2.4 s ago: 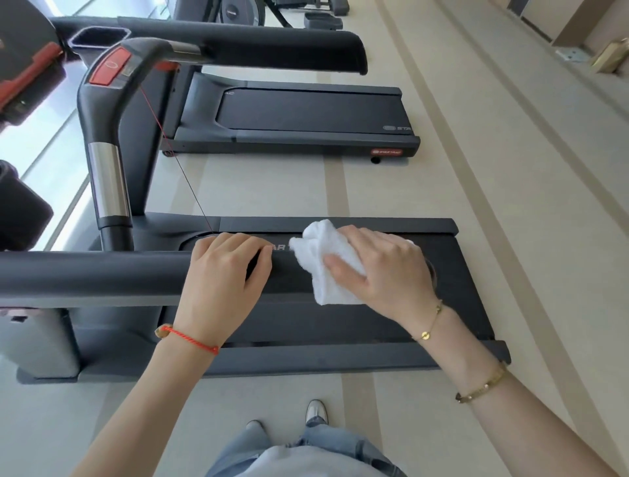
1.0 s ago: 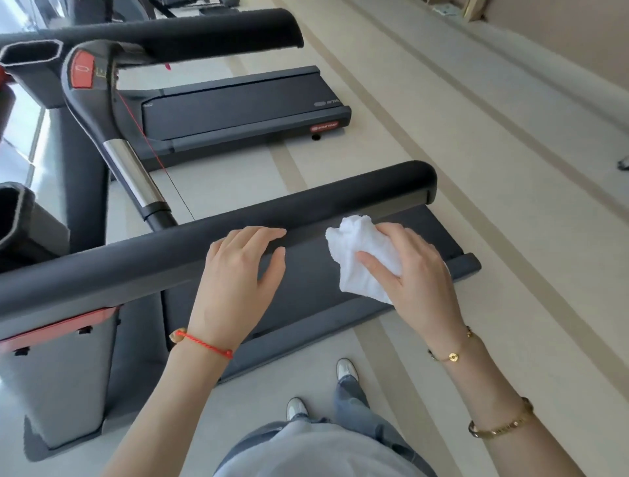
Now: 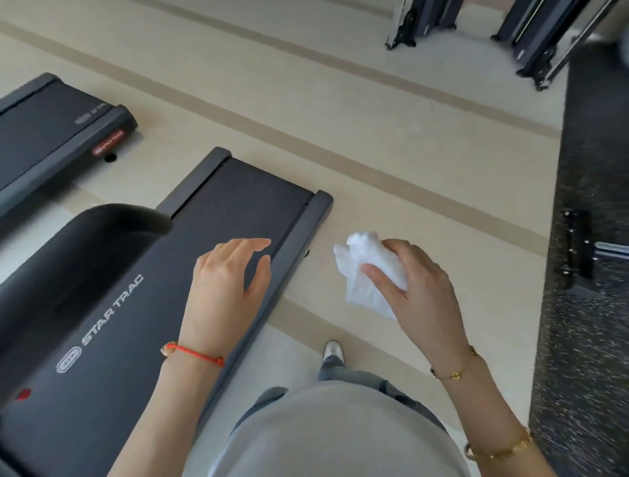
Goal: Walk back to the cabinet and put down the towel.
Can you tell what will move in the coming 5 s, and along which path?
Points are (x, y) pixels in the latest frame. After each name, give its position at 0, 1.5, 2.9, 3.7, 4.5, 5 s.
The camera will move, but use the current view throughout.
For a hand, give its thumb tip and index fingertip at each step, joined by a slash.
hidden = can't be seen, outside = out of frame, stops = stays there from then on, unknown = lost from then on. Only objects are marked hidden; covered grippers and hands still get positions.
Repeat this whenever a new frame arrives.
white towel: (369, 272) (478, 28) outside outside outside outside
left hand: (261, 262)/(264, 246) (426, 15)/(428, 12) outside outside outside outside
right hand: (368, 265)/(379, 256) (480, 19)/(483, 23) outside outside outside outside

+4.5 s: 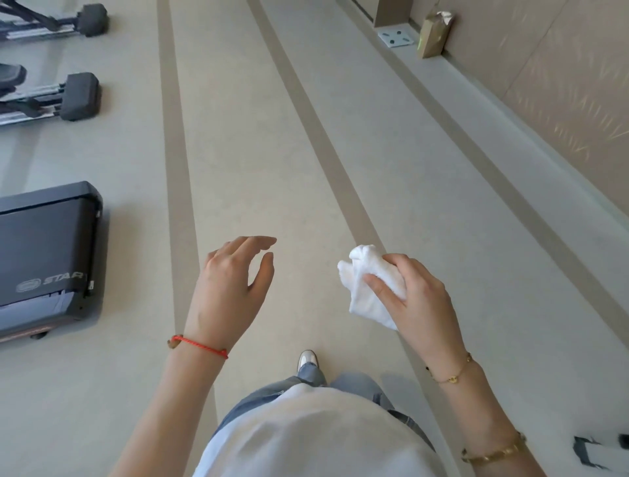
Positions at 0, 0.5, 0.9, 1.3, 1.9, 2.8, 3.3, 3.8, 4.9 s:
white towel: (371, 283) (373, 126) (379, 23) outside outside outside outside outside outside
left hand: (265, 257)/(272, 246) (299, 105)/(304, 101) (318, 9)/(320, 8) outside outside outside outside outside outside
right hand: (370, 275)/(380, 271) (373, 116)/(380, 120) (378, 12)/(385, 19) outside outside outside outside outside outside

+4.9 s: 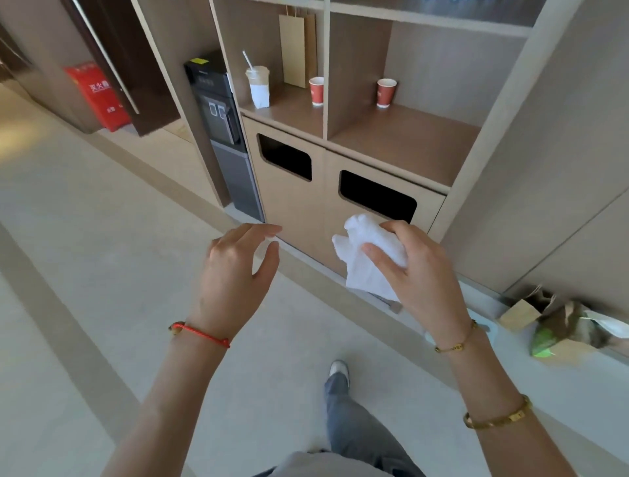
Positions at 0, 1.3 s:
white towel: (368, 255) (401, 134)
left hand: (268, 246)/(277, 231) (363, 120)/(370, 117)
right hand: (366, 244)/(378, 239) (398, 126)/(408, 130)

